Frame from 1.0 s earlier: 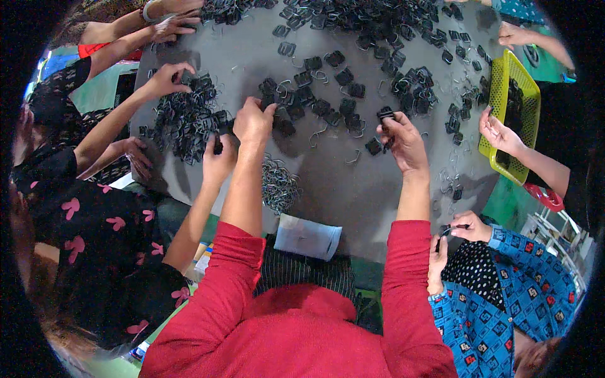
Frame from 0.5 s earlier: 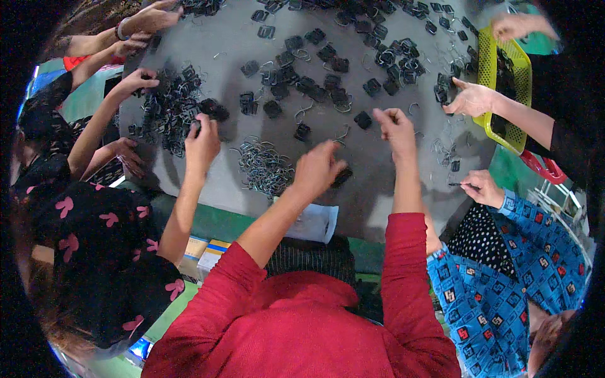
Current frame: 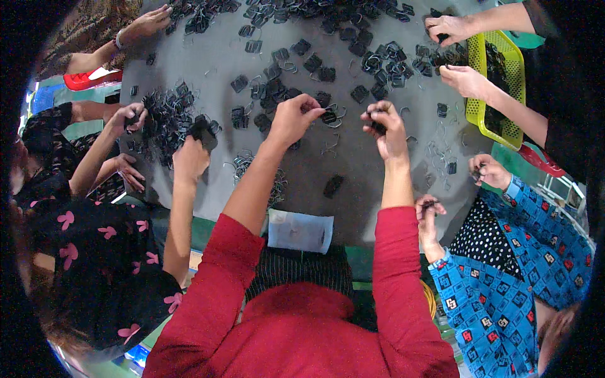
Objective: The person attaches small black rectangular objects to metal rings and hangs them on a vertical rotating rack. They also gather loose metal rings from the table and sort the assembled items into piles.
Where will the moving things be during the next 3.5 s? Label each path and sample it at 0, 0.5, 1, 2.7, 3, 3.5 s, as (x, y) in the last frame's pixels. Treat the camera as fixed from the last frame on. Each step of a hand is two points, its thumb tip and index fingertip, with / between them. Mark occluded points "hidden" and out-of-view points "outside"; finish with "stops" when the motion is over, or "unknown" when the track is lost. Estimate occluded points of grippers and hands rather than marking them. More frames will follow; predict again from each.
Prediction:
handful of black plastic buckles: (377, 124) (360, 100) (359, 114) hidden (496, 154) hidden
small bunch of black plastic buckles: (313, 63) (310, 62) (292, 95) hidden hidden hidden
left hand: (322, 109)/(316, 108) (313, 64)/(293, 57) (307, 76)/(309, 82) (470, 208)/(486, 183) (417, 175)/(424, 155) (277, 197)/(281, 185)
right hand: (372, 109)/(375, 108) (350, 98)/(366, 93) (353, 95)/(352, 90) (459, 184)/(463, 170) (511, 162)/(514, 158) (444, 149)/(448, 142)

